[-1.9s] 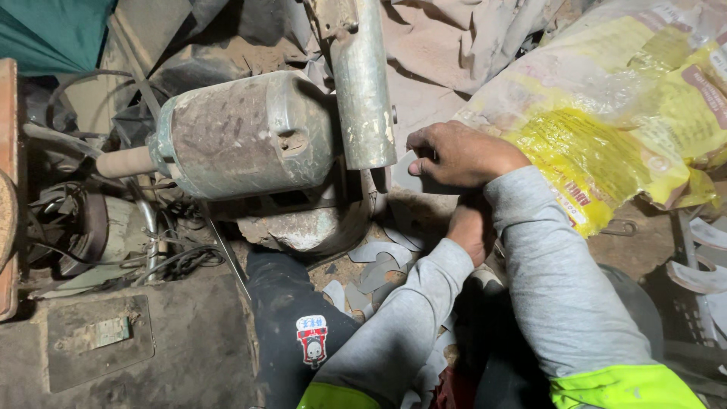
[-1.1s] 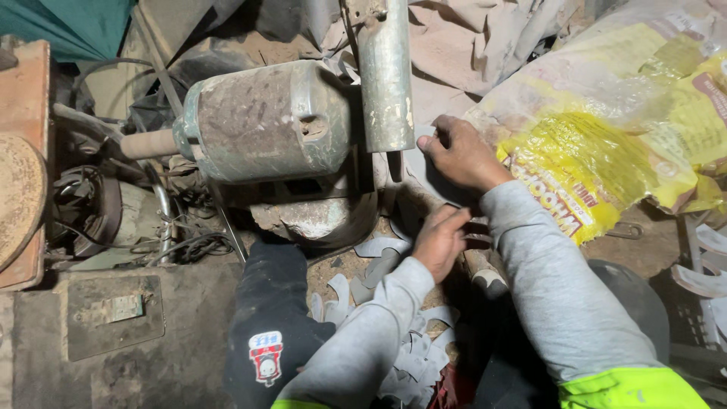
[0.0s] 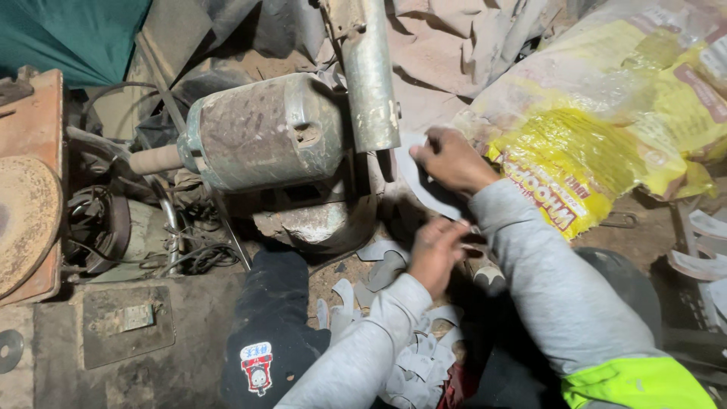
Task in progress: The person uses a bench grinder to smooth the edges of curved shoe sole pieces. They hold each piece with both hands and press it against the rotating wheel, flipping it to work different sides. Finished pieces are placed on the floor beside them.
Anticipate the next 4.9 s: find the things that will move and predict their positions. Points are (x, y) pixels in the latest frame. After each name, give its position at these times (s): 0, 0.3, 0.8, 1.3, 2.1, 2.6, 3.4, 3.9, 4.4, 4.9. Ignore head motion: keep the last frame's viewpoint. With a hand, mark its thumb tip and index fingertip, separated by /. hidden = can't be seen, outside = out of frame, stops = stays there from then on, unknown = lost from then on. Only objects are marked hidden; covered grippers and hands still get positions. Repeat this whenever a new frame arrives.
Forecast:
curved grey sole piece with orange stripe: (413, 180) (438, 215) (415, 218) (433, 240) (428, 193) (415, 175) (406, 153) (403, 161) (402, 165) (406, 152)
left hand: (470, 219)/(470, 224) (447, 253)/(452, 238) (394, 259)/(403, 260) (409, 227)/(453, 240) (439, 227)/(425, 196) (427, 209)/(416, 190) (414, 196)/(410, 182) (410, 185)/(410, 181) (412, 196)/(409, 188) (411, 191)/(406, 185)
right hand: (405, 148)/(416, 139) (457, 205)/(446, 187) (461, 221)/(471, 219) (458, 208)/(446, 200) (428, 180)/(436, 176) (423, 177)/(424, 163) (413, 160)/(413, 142) (406, 151)/(407, 133) (409, 160)/(411, 145) (410, 155)/(412, 136)

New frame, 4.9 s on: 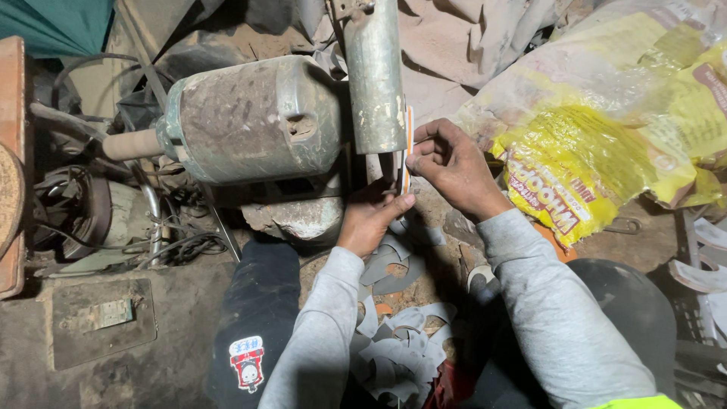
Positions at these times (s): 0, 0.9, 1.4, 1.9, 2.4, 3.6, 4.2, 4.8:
curved grey sole piece with orange stripe: (407, 157) (403, 190) (414, 194) (401, 172) (402, 190) (410, 207) (406, 209) (428, 206)
left hand: (410, 198)/(404, 190) (412, 238)/(409, 209) (417, 239)/(398, 201) (408, 200)/(407, 195) (410, 230)/(410, 206) (408, 246)/(392, 205) (416, 248)/(400, 211) (418, 250)/(410, 212)
right hand: (411, 161)/(414, 140) (407, 202)/(411, 182) (419, 204)/(416, 181) (406, 155)/(408, 139) (408, 187)/(410, 169) (422, 217)/(419, 196) (414, 223)/(413, 202) (441, 211)/(429, 162)

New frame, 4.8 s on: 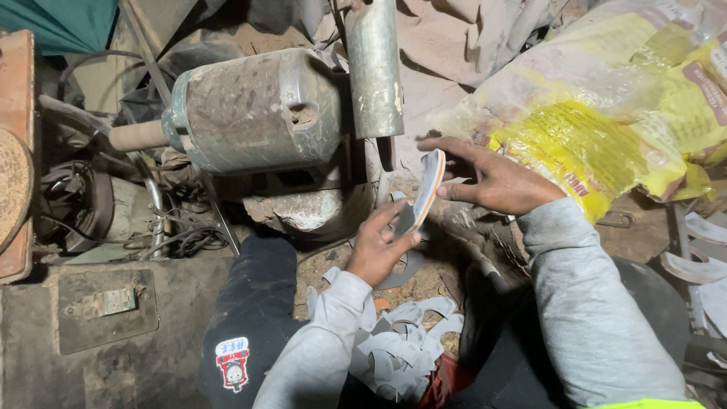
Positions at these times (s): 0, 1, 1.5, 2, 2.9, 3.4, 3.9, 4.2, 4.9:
curved grey sole piece with orange stripe: (425, 193) (400, 167) (409, 164) (396, 168) (396, 172) (406, 203) (406, 166) (399, 176) (402, 184)
left hand: (416, 237)/(408, 200) (405, 190)/(407, 165) (411, 209)/(397, 175) (401, 194)/(403, 169) (401, 199)/(402, 175) (411, 243)/(402, 214) (409, 210)/(397, 178) (404, 210)/(401, 181) (407, 228)/(402, 203)
right hand: (437, 195)/(426, 149) (403, 156)/(408, 138) (411, 176)/(416, 151) (400, 158)/(405, 137) (401, 162)/(404, 142) (406, 211)/(409, 193) (408, 171)/(412, 147) (399, 167)/(404, 149) (405, 185)/(411, 166)

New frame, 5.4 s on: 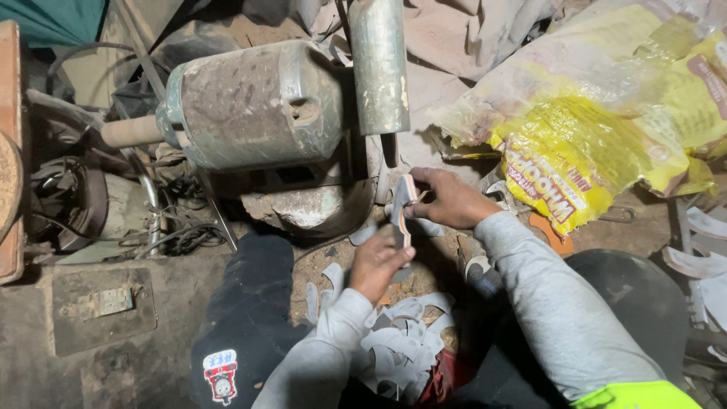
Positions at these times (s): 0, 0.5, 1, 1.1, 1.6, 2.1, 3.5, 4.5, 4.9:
left hand: (407, 248)/(394, 220) (375, 241)/(360, 205) (375, 342)/(381, 304) (382, 339)/(385, 317) (414, 266)/(410, 246) unknown
right hand: (409, 209)/(408, 179) (435, 222)/(425, 205) (446, 212)/(450, 201) (442, 212)/(445, 199) (378, 254)/(385, 237) (354, 234)/(356, 220) (412, 129)/(414, 128) (431, 150)/(424, 135) (412, 130)/(414, 120)

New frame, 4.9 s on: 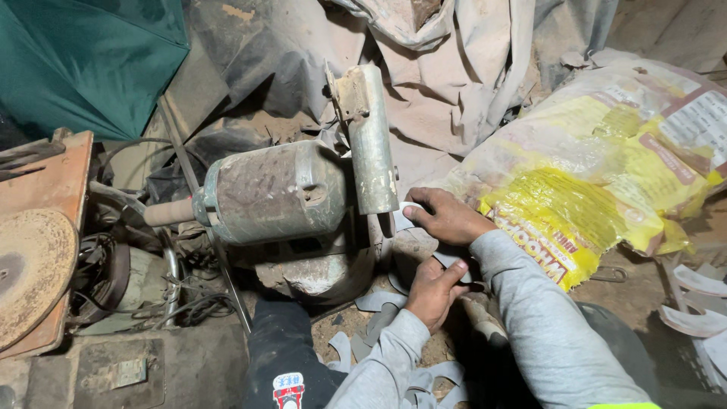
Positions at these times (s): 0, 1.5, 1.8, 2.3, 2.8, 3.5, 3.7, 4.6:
curved grey sole piece with orange stripe: (429, 239) (429, 251) (419, 235) (413, 218) (408, 216) (407, 226) (406, 223) (441, 270)
left hand: (462, 264)/(466, 255) (460, 277)/(453, 272) (478, 271)/(481, 272) (493, 285)/(498, 268) (471, 299)/(468, 287) (440, 267)/(445, 270) (432, 257)/(439, 258) (493, 289)/(497, 293)
right hand: (406, 211)/(408, 202) (422, 239)/(430, 223) (418, 228)/(424, 210) (413, 219)/(421, 211) (411, 210)/(424, 206) (404, 198)/(416, 201) (402, 187)/(414, 190) (431, 252)/(436, 249)

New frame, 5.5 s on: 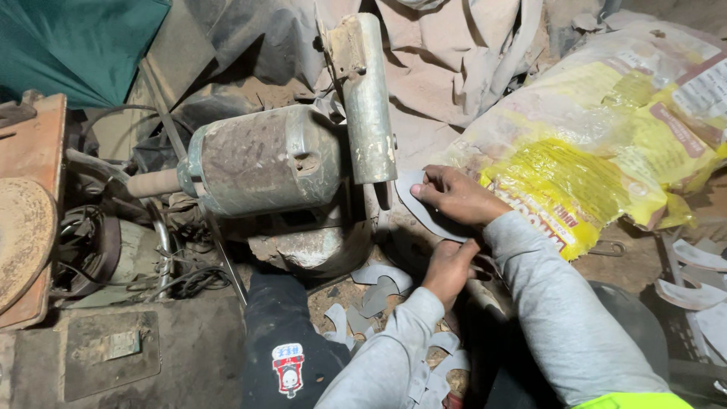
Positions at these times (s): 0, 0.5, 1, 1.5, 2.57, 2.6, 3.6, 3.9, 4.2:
curved grey sole piece with orange stripe: (421, 209) (411, 197) (413, 203) (405, 205) (443, 223) (441, 223) (424, 215) (442, 222) (429, 254)
left hand: (477, 240)/(482, 255) (482, 232)/(485, 232) (471, 241)/(469, 254) (439, 235)/(441, 241) (438, 264)/(444, 257) (432, 263)/(435, 252) (424, 256)/(410, 240) (443, 265)/(436, 247) (425, 276)/(414, 253)
right hand: (412, 191)/(421, 195) (412, 194)/(419, 178) (406, 185)/(422, 180) (400, 168)/(418, 175) (456, 219)/(444, 215) (459, 219)/(447, 213) (458, 218)/(464, 210) (463, 225)/(457, 189) (447, 255)/(423, 213)

